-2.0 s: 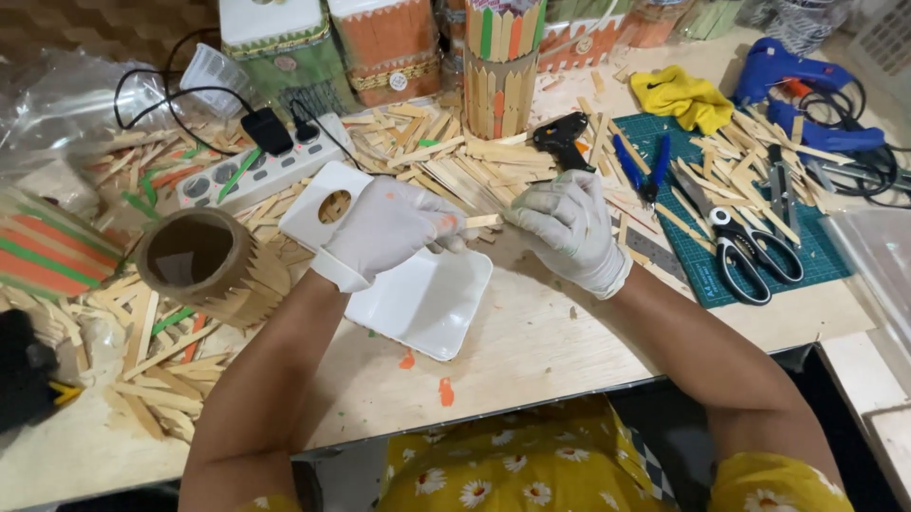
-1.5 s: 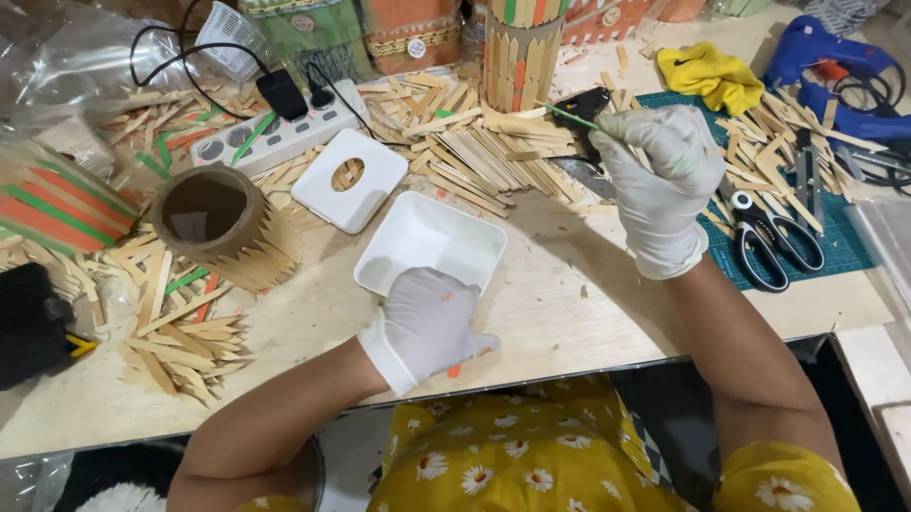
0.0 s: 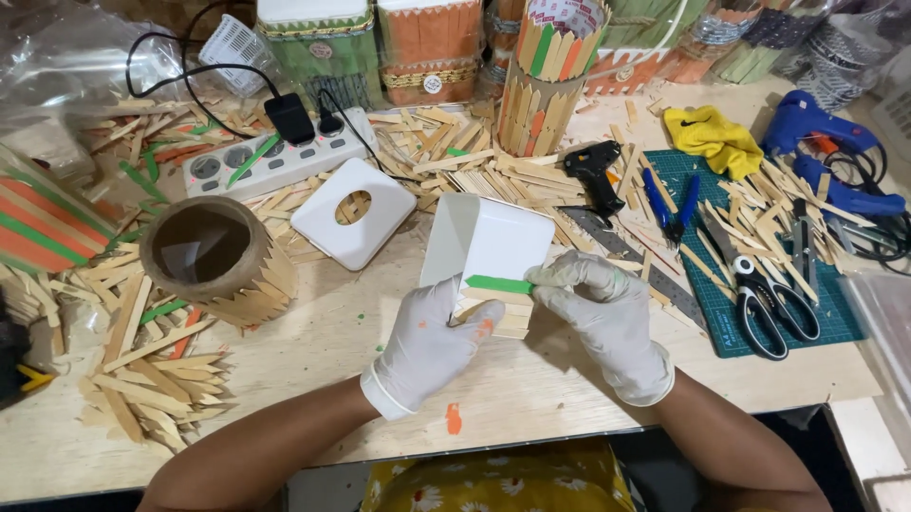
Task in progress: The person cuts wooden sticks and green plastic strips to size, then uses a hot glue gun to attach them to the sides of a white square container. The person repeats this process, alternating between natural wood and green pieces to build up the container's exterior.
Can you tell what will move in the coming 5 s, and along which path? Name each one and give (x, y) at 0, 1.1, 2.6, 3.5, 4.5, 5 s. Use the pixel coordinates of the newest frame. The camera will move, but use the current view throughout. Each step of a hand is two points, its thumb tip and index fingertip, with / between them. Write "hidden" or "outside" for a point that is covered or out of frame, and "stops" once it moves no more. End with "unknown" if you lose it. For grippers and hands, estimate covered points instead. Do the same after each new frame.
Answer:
white square container: (487, 263) (490, 267) (458, 282) (479, 293) (543, 231) (533, 245)
green craft stick: (500, 284) (496, 297) (493, 357) (493, 370) (613, 260) (589, 274)
left hand: (493, 308)/(488, 292) (483, 296)/(483, 314) (459, 375)/(498, 335) (406, 239)/(415, 213) (452, 258)/(450, 216) (412, 256)/(420, 214)
right hand: (528, 293)/(534, 279) (520, 292)/(553, 281) (629, 246)/(603, 261) (527, 329)/(508, 281) (595, 276)/(569, 238) (605, 277)/(584, 240)

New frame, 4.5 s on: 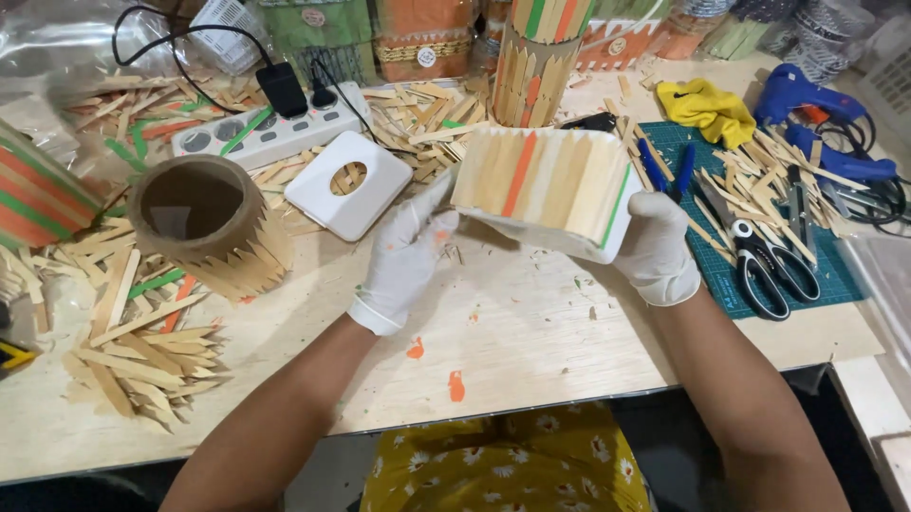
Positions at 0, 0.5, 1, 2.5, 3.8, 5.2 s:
white square container: (542, 192) (532, 211) (486, 258) (428, 218) stops
green craft stick: (616, 206) (591, 229) hidden (495, 244) hidden hidden
left hand: (451, 218)/(448, 175) (410, 212)/(419, 165) (466, 266)/(448, 282) (453, 214)/(438, 250) (563, 232)/(562, 201) (585, 236)/(583, 220)
right hand: (600, 216)/(572, 180) (608, 230)/(584, 196) (542, 296)/(548, 260) (571, 213)/(570, 199) (570, 189)/(576, 179) (568, 191)/(571, 195)

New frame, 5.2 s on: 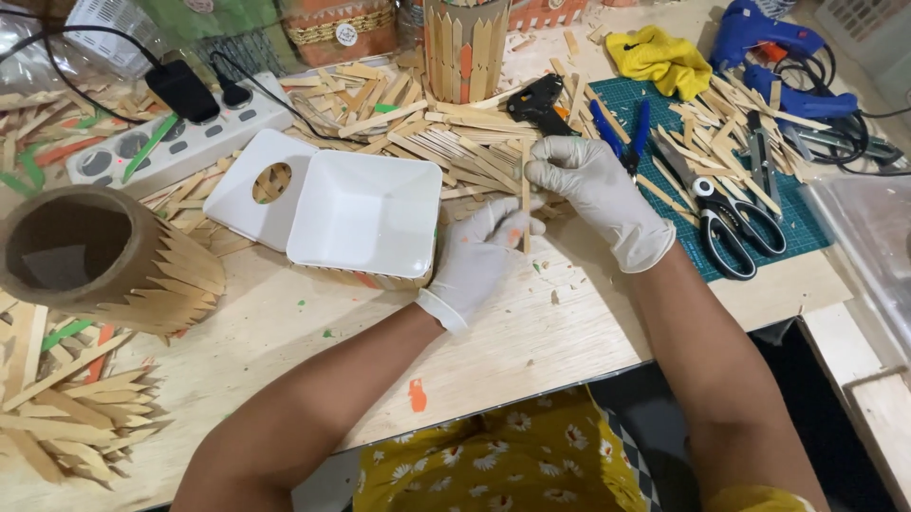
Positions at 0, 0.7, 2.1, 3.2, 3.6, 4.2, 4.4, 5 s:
natural wooden craft stick: (525, 196) (491, 188) (504, 205) (509, 207) (538, 215) (542, 212) (543, 214) (544, 221)
black and white scissors: (712, 202) (712, 202) (712, 202) (743, 190) (615, 231) (566, 247) (567, 248) (569, 256)
left hand: (539, 218)/(536, 200) (514, 220)/(476, 159) (498, 211)/(513, 216) (501, 229)/(509, 232) (533, 229)/(533, 213) (536, 240)/(534, 214) (537, 241)/(533, 214) (531, 245)/(537, 221)
right hand: (515, 171)/(519, 175) (534, 172)/(535, 163) (762, 152)/(755, 160) (739, 252)/(754, 238) (574, 298)/(588, 247) (537, 313)/(556, 286) (548, 318)/(558, 286) (549, 287)/(566, 291)

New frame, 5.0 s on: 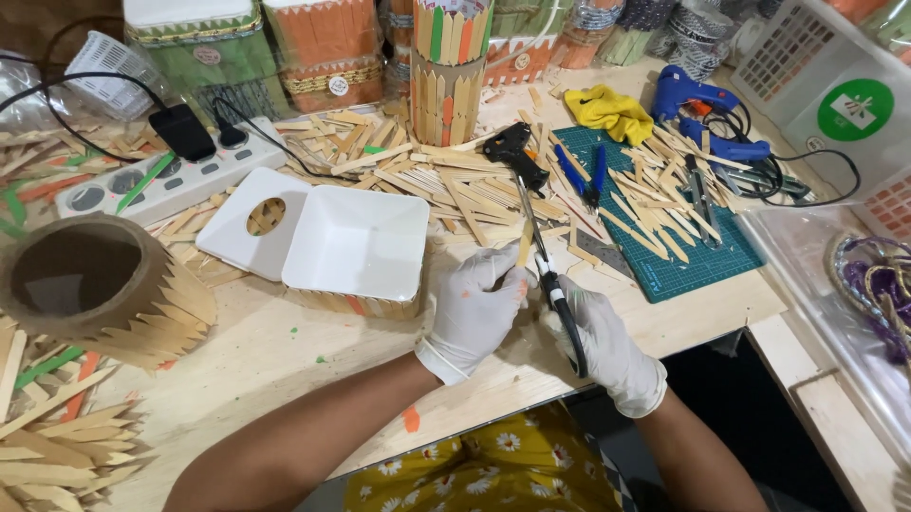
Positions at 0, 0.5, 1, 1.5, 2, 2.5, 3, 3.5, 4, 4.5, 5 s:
white square container: (356, 249) (356, 249) (356, 249) (356, 249) (356, 249) (356, 249) (356, 249) (363, 242) (461, 256) (458, 263) (449, 262)
green craft stick: hidden hidden hidden hidden hidden hidden hidden (425, 276) (471, 282) (470, 297) (472, 299)
natural wooden craft stick: (524, 247) (509, 233) (529, 247) (531, 264) (524, 279) (524, 272) (546, 277) (549, 262) (500, 274) (491, 291) (493, 291)
black and white scissors: (548, 277) (559, 286) (547, 284) (553, 285) (555, 287) (643, 215) (675, 214) stops
left hand: (514, 269)/(517, 248) (494, 246)/(510, 247) (531, 264)/(523, 248) (535, 271)/(530, 254) (533, 273)/(526, 256) (529, 260)/(520, 245) (569, 271)/(561, 259) (441, 296)/(395, 275) (473, 292)/(457, 246) (464, 318)/(459, 271) (445, 292)/(446, 307)
right hand: (533, 305)/(547, 310) (532, 331)/(540, 316) (527, 334)/(526, 307) (534, 338)/(526, 311) (546, 325)/(551, 328) (628, 250)/(662, 244) (582, 295)/(568, 289) (565, 294)/(550, 305) (536, 301)/(542, 313) (529, 301)/(535, 315) (524, 299)/(531, 312)

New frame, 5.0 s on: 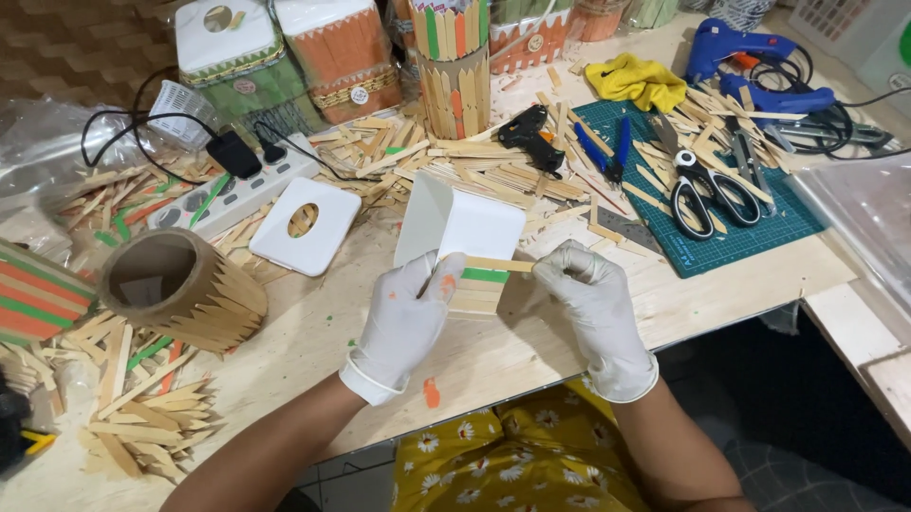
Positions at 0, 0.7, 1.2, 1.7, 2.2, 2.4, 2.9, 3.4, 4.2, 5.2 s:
white square container: (460, 242) (462, 239) (444, 217) (408, 208) (395, 182) (398, 181) (397, 183) (402, 184) (358, 226) (358, 257)
green craft stick: (481, 274) (479, 275) (461, 246) (432, 228) (426, 210) (430, 222) (425, 227) (433, 227) hidden hidden
natural wooden craft stick: (497, 265) (496, 267) (477, 236) (446, 212) (439, 192) (445, 202) (443, 205) (448, 207) (512, 202) (510, 224)
black and white scissors: (692, 172) (692, 172) (692, 172) (693, 162) (525, 299) (517, 301) (509, 310) (505, 311) (564, 308) (555, 330)
left hand: (453, 269)/(457, 283) (451, 265)/(454, 260) (427, 239)/(424, 224) (398, 227)/(396, 258) (390, 221)/(387, 209) (391, 230)/(384, 213) (394, 228)/(385, 207) (398, 236)/(397, 223) (416, 259)/(405, 275) (461, 252)/(487, 247)
right hand: (524, 270)/(531, 282) (519, 277)/(529, 292) (640, 203)/(663, 191) (700, 189)/(734, 203) (523, 355)/(531, 327) (508, 362)/(510, 325) (513, 364)/(511, 339) (504, 362)/(511, 351) (555, 351)/(550, 314) (545, 369)/(559, 363)

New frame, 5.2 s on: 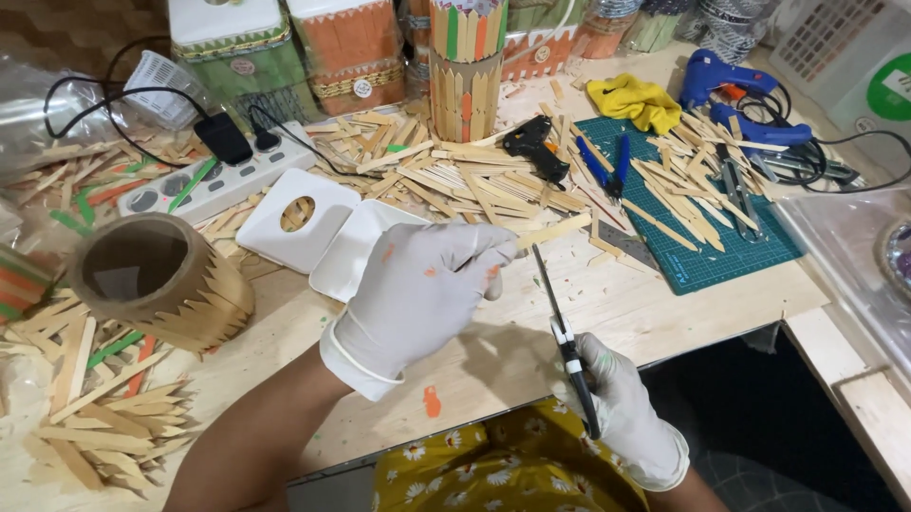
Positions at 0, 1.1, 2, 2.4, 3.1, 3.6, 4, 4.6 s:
natural wooden craft stick: (544, 233) (576, 262) (569, 262) (566, 270) (558, 289) (546, 268) (538, 253) hidden
black and white scissors: (564, 341) (566, 317) (562, 318) (567, 325) (576, 337) (579, 341) (647, 266) (685, 209)
left hand: (491, 259)/(516, 255) (523, 290)/(540, 297) (503, 296)/(490, 315) (518, 293)/(521, 332) (532, 299)/(548, 324) (539, 303)/(558, 326) (510, 255)/(533, 257) (427, 183)/(443, 172)
right hand: (553, 380)/(565, 375) (574, 384)/(537, 356) (555, 362)/(553, 357) (563, 366)/(561, 367) (574, 381)/(587, 395) (576, 379)/(592, 411) (627, 309)/(640, 315) (567, 172)/(597, 160)

